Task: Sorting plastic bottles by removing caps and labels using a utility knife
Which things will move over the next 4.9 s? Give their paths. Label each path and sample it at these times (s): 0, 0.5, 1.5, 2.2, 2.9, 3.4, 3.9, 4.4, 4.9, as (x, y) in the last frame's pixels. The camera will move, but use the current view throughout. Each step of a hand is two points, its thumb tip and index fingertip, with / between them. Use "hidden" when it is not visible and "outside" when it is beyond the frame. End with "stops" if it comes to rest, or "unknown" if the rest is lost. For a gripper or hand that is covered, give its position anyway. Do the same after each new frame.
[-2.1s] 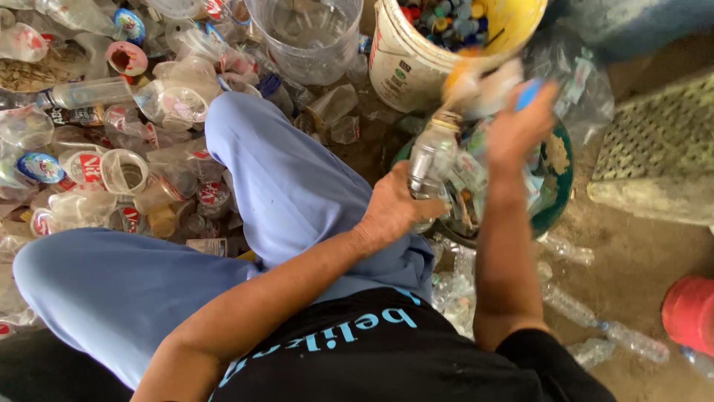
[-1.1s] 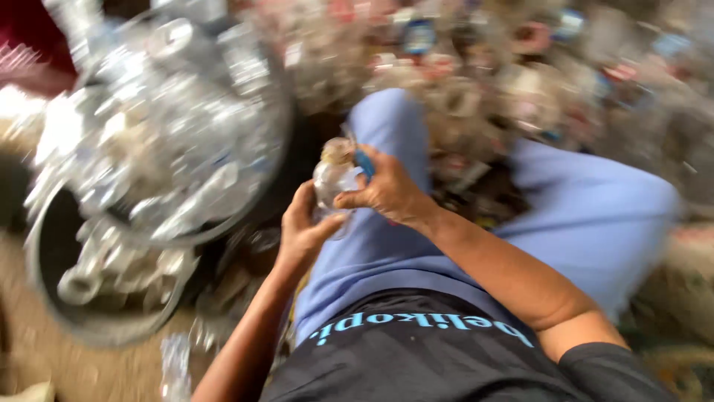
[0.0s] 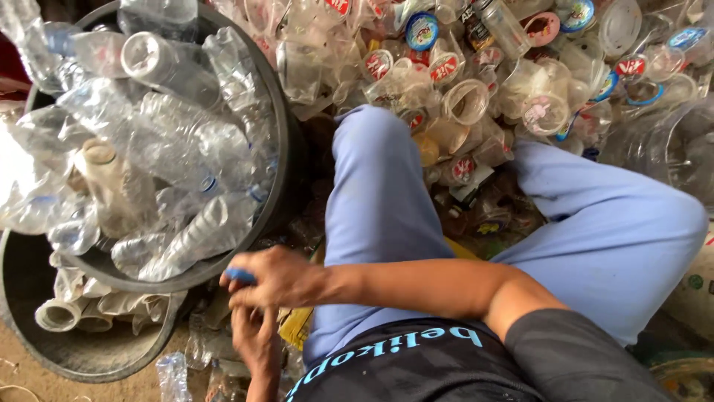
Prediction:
blue utility knife: (239, 275) (486, 100) outside (551, 126) outside outside outside (713, 342) outside
clear Aqua water bottle: hidden hidden hidden (524, 48) outside outside outside outside outside
blue and white Aqua label: hidden hidden hidden (512, 15) outside outside outside outside outside
left hand: (274, 302)/(258, 294) outside (430, 19)/(437, 13) (511, 47)/(483, 49) (692, 303)/outside outside outside outside outside
right hand: (240, 301)/(231, 281) (466, 87)/(469, 84) outside (573, 87)/(572, 96) outside outside outside (712, 349)/outside outside

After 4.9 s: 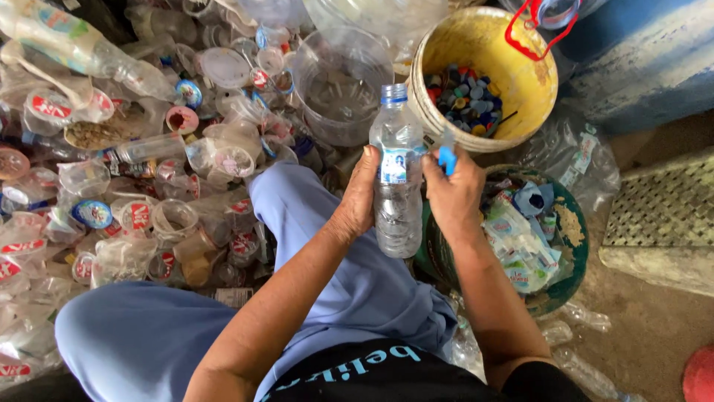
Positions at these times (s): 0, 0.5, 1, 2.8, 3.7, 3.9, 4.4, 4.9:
blue utility knife: (447, 156) (534, 200) (509, 226) outside (172, 116) (86, 191) outside outside
clear Aqua water bottle: (397, 173) (463, 222) (477, 234) hidden hidden hidden hidden hidden
blue and white Aqua label: (398, 164) (497, 201) hidden hidden hidden hidden hidden hidden
slim clear bottle: (148, 148) (148, 148) (148, 148) (148, 148) (158, 100) (59, 197) hidden hidden
left hand: (382, 155)/(400, 145) (478, 225)/(473, 207) (500, 262)/(481, 213) outside (141, 174)/(141, 173) (77, 242)/(35, 244) unknown
right hand: (427, 155)/(431, 162) (542, 173)/(535, 186) (498, 233)/(510, 242) outside (157, 138)/(177, 119) (45, 211)/(60, 202) outside outside

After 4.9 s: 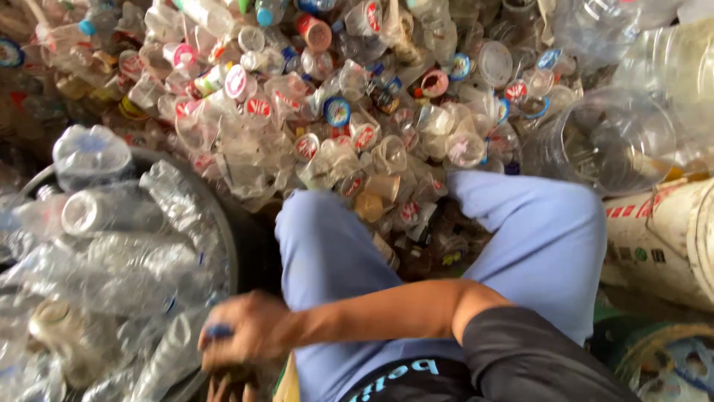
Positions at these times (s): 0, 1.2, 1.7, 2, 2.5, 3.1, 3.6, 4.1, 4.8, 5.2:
blue utility knife: (218, 332) (465, 80) (508, 157) (545, 223) (595, 239) outside (510, 211) (446, 210) (455, 191) (488, 234)
large clear bottle: hidden (437, 36) (427, 169) (460, 191) (479, 216) (514, 148) (456, 124) (392, 130) (383, 152) (358, 112)
pale bottle cap: hidden (437, 122) (496, 210) (536, 198) (581, 235) outside hidden hidden hidden hidden
pale green and blue label: hidden outside (380, 139) (400, 187) (412, 203) (504, 221) (480, 186) (423, 187) (412, 196) (437, 161)
left hand: (240, 371)/(235, 356) (393, 184)/(380, 141) (421, 190)/(422, 128) (449, 208)/(453, 171) (470, 229)/(471, 202) (512, 165)/(514, 145) (467, 121)/(454, 108) (403, 131)/(386, 125) (389, 134)/(373, 132) (354, 106)/(354, 101)
right hand: (215, 356)/(213, 338) (452, 46)/(443, 55) (444, 139)/(438, 153) (541, 161)/(517, 171) (580, 230)/(589, 220) outside (500, 218)/(528, 180) (441, 217)/(466, 184) (447, 191)/(454, 188) (481, 204)/(487, 204)

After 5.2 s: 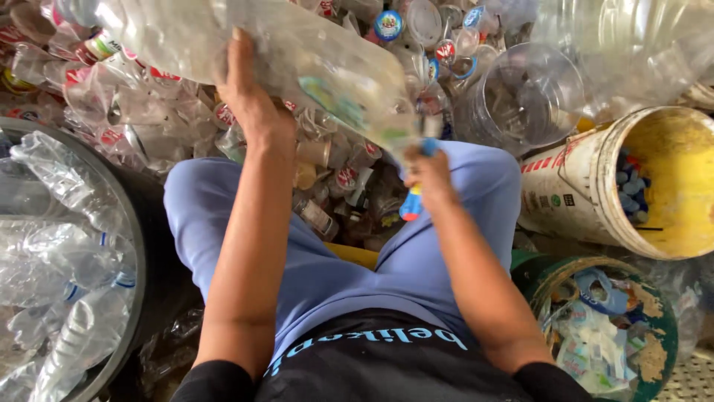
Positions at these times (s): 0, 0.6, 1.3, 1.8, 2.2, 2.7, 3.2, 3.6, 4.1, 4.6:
blue utility knife: (419, 179) (686, 342) (647, 304) (608, 266) (207, 275) (151, 398) (135, 350) (270, 143) outside outside
large clear bottle: (251, 50) (561, 157) (550, 187) (458, 147) (52, 339) outside hidden hidden hidden hidden
pale green and blue label: (351, 103) (610, 303) hidden hidden (594, 288) stops
left hand: (241, 41)/(247, 38) (563, 142)/(554, 143) (561, 179)/(543, 169) (453, 133)/(443, 122) (20, 330)/outside unknown
right hand: (411, 149)/(417, 149) (670, 332)/(686, 340) (536, 309)/(541, 308) (554, 279)/(606, 220) (210, 313)/(172, 266) outside/(172, 401) (154, 368)/(156, 369) (242, 136)/(247, 144) outside outside

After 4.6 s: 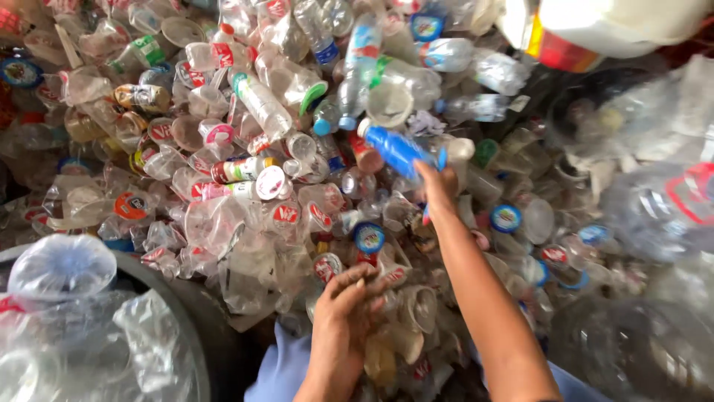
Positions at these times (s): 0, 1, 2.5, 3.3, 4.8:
blue utility knife: (440, 168) outside outside outside outside
small wide-mouth bottle: (396, 150) outside outside outside outside
white bottle cap: (364, 127) outside hidden hidden hidden
bright blue sleeve label: (397, 151) outside outside outside outside
left hand: (360, 288)/(368, 270) outside outside outside outside
right hand: (420, 163)/(426, 173) outside outside outside outside

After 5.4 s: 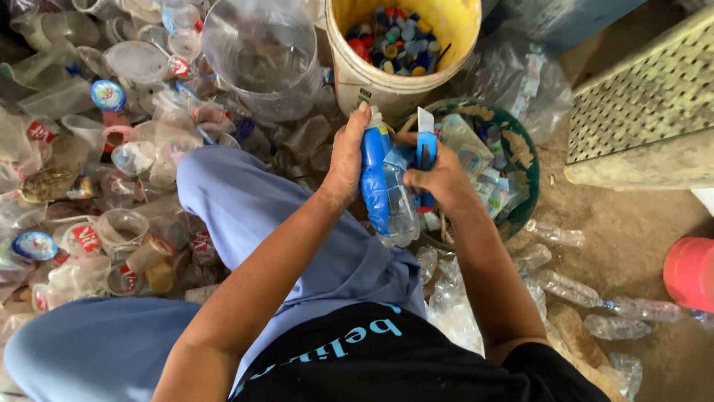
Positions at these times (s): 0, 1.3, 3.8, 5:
blue utility knife: (425, 156) (444, 140) (5, 280) (94, 211)
small wide-mouth bottle: (387, 181) (370, 183) hidden hidden
bright blue sleeve label: (377, 179) (396, 159) (300, 212) (300, 212)
dirty brown-stained bottle: (55, 172) (55, 172) (55, 172) (25, 230)
left hand: (368, 99)/(372, 129) (391, 209)/(375, 157) outside (52, 275)/(36, 276)
right hand: (395, 181)/(401, 143) (411, 147)/(423, 138) outside/(11, 303) (85, 247)/(70, 217)

